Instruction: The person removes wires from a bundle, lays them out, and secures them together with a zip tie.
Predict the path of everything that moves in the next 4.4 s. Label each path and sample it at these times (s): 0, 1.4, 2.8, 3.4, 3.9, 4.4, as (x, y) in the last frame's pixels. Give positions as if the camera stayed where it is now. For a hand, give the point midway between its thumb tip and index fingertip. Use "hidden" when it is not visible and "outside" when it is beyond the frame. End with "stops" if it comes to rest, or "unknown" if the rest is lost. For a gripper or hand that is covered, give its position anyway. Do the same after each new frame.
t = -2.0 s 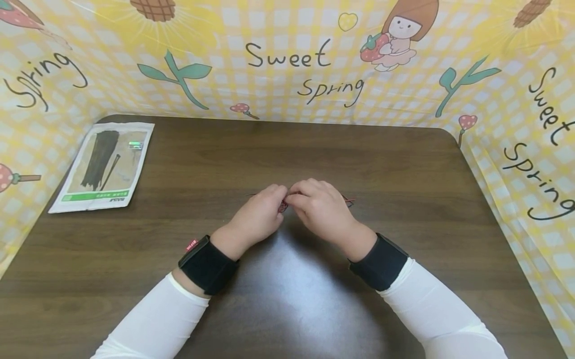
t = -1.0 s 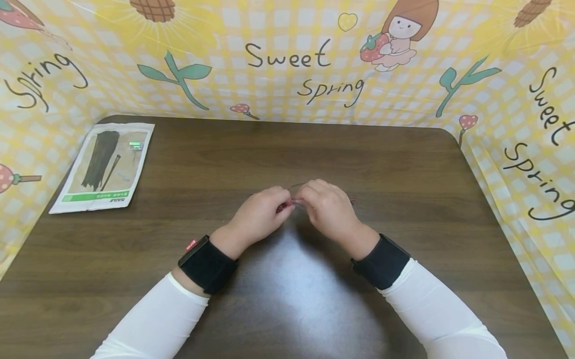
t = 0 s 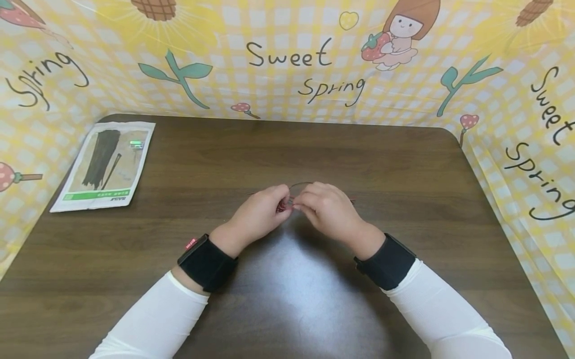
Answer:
red wire: (289, 202) (304, 193) (305, 185) (303, 184) (303, 184) (310, 181)
thin brown wire: (283, 205) (273, 206) (263, 200) (255, 191) (252, 188) (258, 193)
left hand: (278, 208) (277, 202) (267, 203) (253, 194) (257, 191) (261, 195)
right hand: (285, 207) (320, 188) (337, 179) (337, 183) (338, 183) (345, 173)

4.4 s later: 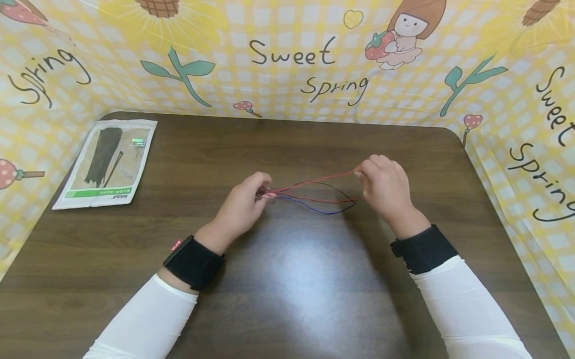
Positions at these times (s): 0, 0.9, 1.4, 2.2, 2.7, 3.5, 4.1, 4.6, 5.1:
red wire: (313, 181) (317, 176) (326, 174) (317, 175) (317, 175) (316, 176) (316, 182) (309, 187) (307, 188)
thin brown wire: (261, 192) (249, 197) (238, 190) hidden hidden (202, 194) stops
left hand: (263, 194) (245, 198) (234, 189) (203, 189) (202, 190) (274, 184) (265, 189) (254, 196) (251, 193)
right hand: (348, 173) (363, 169) (367, 173) (356, 176) (355, 177) (352, 177) (351, 182) (345, 180) (350, 185)

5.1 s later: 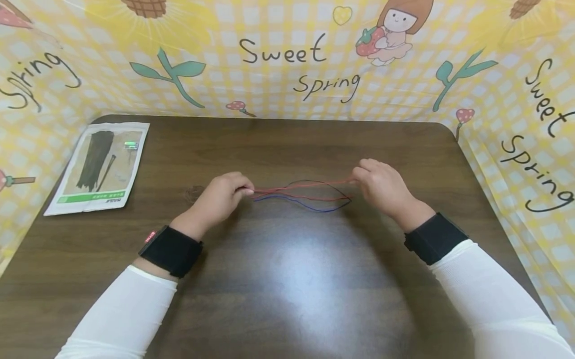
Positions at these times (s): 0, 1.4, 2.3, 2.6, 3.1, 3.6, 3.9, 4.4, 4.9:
thin brown wire: (195, 194) (195, 194) (195, 194) (195, 194) (195, 194) (197, 193) (197, 189) (226, 190) (260, 194)
left hand: (245, 193) (249, 190) (244, 185) (222, 179) (198, 190) (201, 193) (198, 192) (225, 194) (259, 193)
right hand: (344, 182) (341, 193) (337, 188) (331, 192) (317, 209) (316, 210) (318, 209) (318, 206) (301, 202)

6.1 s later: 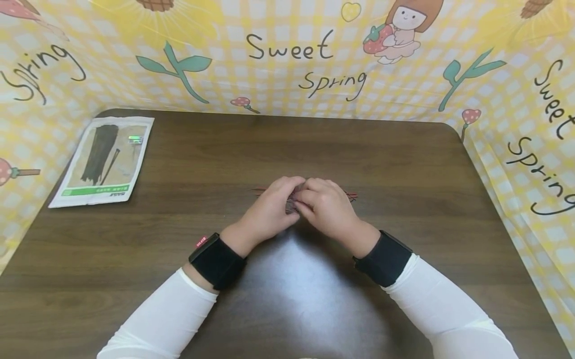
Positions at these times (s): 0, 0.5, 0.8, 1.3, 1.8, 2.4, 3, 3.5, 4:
thin brown wire: (291, 205) (293, 207) (289, 204) (290, 203) (290, 208) (288, 210) (286, 206) (292, 199) (296, 193)
left hand: (293, 197) (299, 201) (288, 202) (290, 199) (284, 211) (277, 214) (268, 202) (273, 202) (273, 195)
right hand: (286, 201) (293, 202) (296, 200) (285, 203) (291, 204) (290, 214) (291, 213) (296, 198) (301, 193)

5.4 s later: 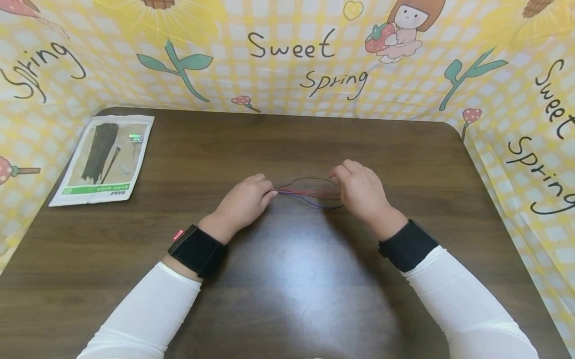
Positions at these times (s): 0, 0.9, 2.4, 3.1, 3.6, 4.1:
left hand: (265, 196) (251, 203) (244, 195) (239, 198) (234, 190) (228, 192)
right hand: (324, 176) (339, 167) (348, 162) (351, 159) (351, 160) (347, 161)

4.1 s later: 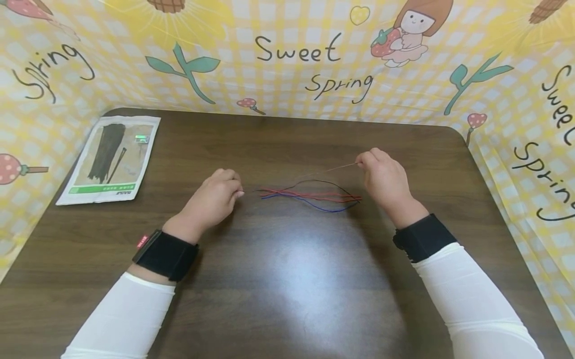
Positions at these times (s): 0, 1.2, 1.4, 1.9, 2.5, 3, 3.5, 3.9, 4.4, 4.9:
thin brown wire: (302, 178) (300, 177) (299, 176) (300, 176) (289, 177) (296, 176) (308, 178) (311, 187) (311, 193) (310, 195)
left hand: (233, 193) (226, 197) (226, 196) (221, 197) (209, 187) (214, 184) (225, 178) (233, 186) (238, 188) (239, 189)
right hand: (351, 164) (353, 162) (354, 160) (358, 158) (348, 165) (359, 167) (375, 176) (377, 184) (368, 192) (363, 195)

